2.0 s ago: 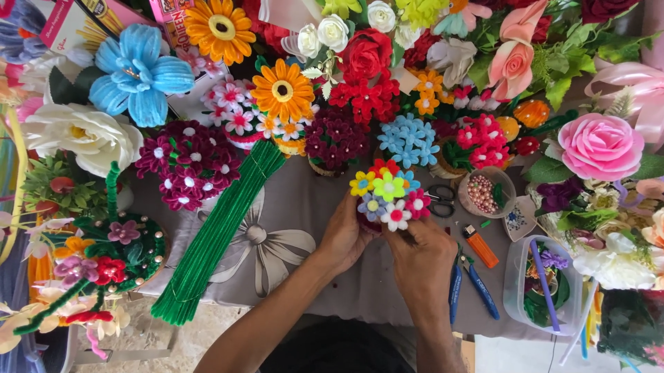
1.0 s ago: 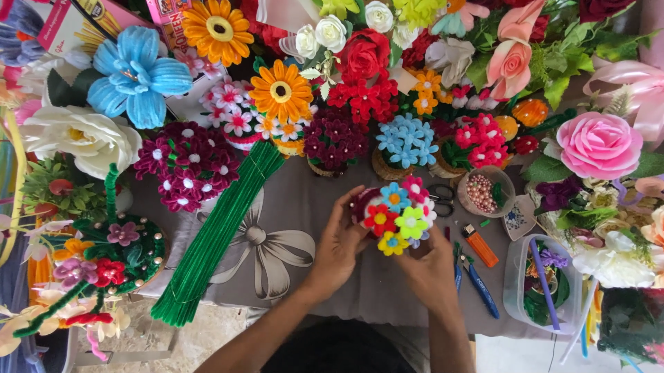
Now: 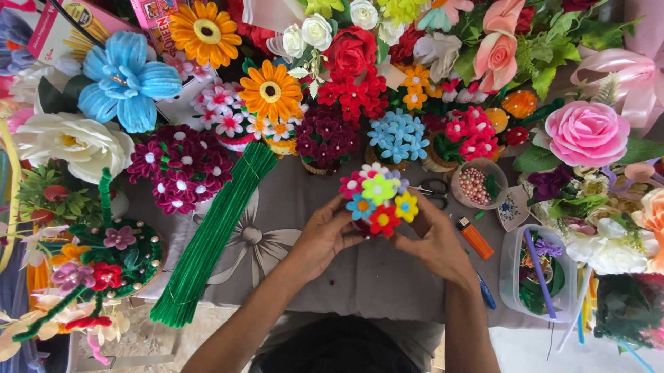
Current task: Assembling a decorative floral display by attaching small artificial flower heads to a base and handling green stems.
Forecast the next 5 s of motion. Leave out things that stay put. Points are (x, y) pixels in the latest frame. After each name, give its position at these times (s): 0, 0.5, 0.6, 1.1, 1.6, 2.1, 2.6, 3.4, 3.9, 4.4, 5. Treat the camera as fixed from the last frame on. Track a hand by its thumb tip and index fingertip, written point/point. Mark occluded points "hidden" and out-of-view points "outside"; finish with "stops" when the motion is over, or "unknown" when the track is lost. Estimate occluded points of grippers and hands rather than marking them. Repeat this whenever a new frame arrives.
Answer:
small pot of multicolored flowers: (378, 200) (396, 194) (397, 196) stops
left hand: (361, 209)/(360, 189) (380, 212)/(369, 184) (375, 212)/(370, 188) (368, 214)/(366, 193) (365, 212)/(369, 197) (366, 210)/(371, 197) (364, 216)/(361, 194) (372, 210)/(368, 195) (371, 210)/(368, 196) (369, 210)/(367, 196) (359, 207)/(353, 188)
right hand: (385, 242)/(393, 189) (382, 234)/(396, 200) (384, 236)/(396, 203) (385, 234)/(391, 201) (382, 235)/(389, 197) (391, 238)/(401, 195) (405, 235)/(403, 231) (392, 225)/(387, 236) (387, 229)/(386, 240) (390, 225)/(386, 236) (412, 228)/(413, 226)

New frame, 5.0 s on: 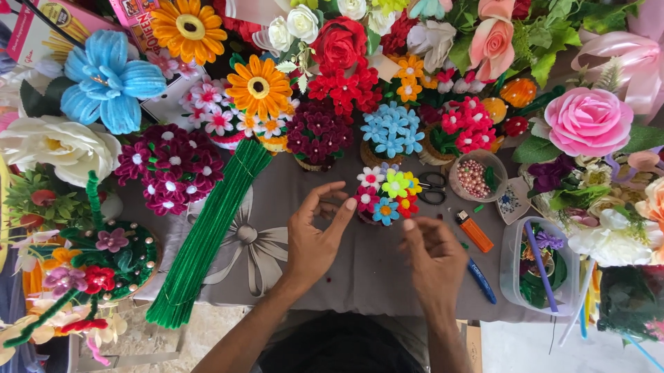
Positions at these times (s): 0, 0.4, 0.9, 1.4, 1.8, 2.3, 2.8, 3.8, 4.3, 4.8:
small pot of multicolored flowers: (386, 195) (386, 194) (386, 194) (386, 194) (387, 194) (386, 194) (386, 194) (360, 197) (336, 202) (332, 203)
left hand: (351, 204)/(345, 184) (357, 204)/(355, 185) (362, 204)/(361, 187) (362, 203)/(361, 186) (362, 203)/(360, 187) (357, 201)/(349, 183) (346, 204)/(350, 191) (317, 225)/(324, 198) (337, 287)/(334, 270) (324, 285)/(325, 272)
right hand: (406, 224)/(408, 222) (382, 220)/(403, 187) (370, 223)/(386, 187) (370, 224)/(388, 186) (371, 224)/(389, 185) (377, 228)/(406, 183) (380, 245)/(424, 187) (345, 229)/(369, 192) (334, 234)/(358, 197) (433, 268)/(446, 246)

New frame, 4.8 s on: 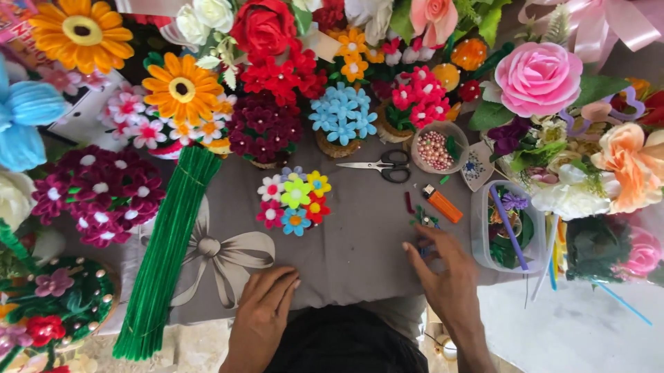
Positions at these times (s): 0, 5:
left hand: (297, 287)/(296, 273) (304, 326)/(292, 342)
right hand: (403, 251)/(414, 227) (339, 338)/(344, 344)

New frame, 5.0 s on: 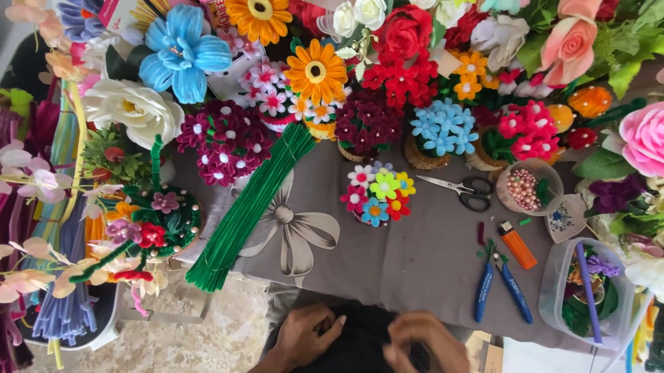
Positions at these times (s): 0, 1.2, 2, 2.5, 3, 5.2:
bundle of green pipe cleaners: (249, 207) (249, 207) (291, 190) (294, 196) (264, 184) (320, 170)
left hand: (343, 318)/(328, 329) (251, 244)/(235, 232) (240, 226)/(241, 223) (238, 226)/(238, 225) (225, 226)/(216, 215) unknown
right hand: (387, 335)/(390, 343) (330, 335)/(336, 333) (252, 216)/(251, 225) (305, 309)/(298, 303) (577, 291)/(569, 294) (461, 328)/(463, 335)

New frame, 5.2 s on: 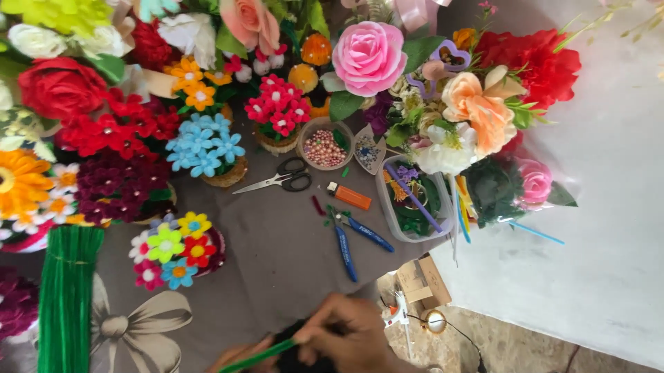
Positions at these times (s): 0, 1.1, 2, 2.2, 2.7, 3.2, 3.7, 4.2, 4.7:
short green pipe cleaner piece: (259, 355) (333, 293) (338, 302) (336, 304) (336, 302) (328, 279) (298, 278) (241, 307) (199, 327)
right hand: (301, 326)/(309, 328) (432, 239)/(428, 223) (466, 201)/(465, 194) (459, 213)/(454, 207) (454, 208)/(457, 210) (441, 238)/(436, 218) (324, 303)/(323, 301) (269, 328)/(266, 332) (230, 340)/(229, 334)

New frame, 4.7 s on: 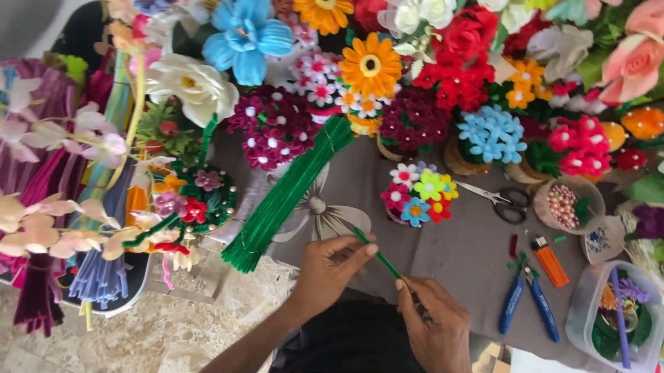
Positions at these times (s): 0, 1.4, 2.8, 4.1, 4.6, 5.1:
bundle of green pipe cleaners: (287, 194) (296, 218) (293, 222) (288, 219) (285, 209) (285, 196)
short green pipe cleaner piece: (378, 255) (371, 242) stops
long green pipe cleaner: hidden hidden hidden (324, 220) (296, 282) (339, 287)
left hand: (375, 250)/(366, 257) (294, 238)/(283, 214) (300, 232)/(274, 208) (296, 232)/(288, 206) (292, 224)/(283, 191) (289, 219)/(269, 183)
right hand: (401, 285)/(396, 279) (306, 220)/(308, 226) (307, 225)/(309, 231) (322, 205)/(317, 210) (289, 267)/(293, 282) (362, 324)/(359, 331)

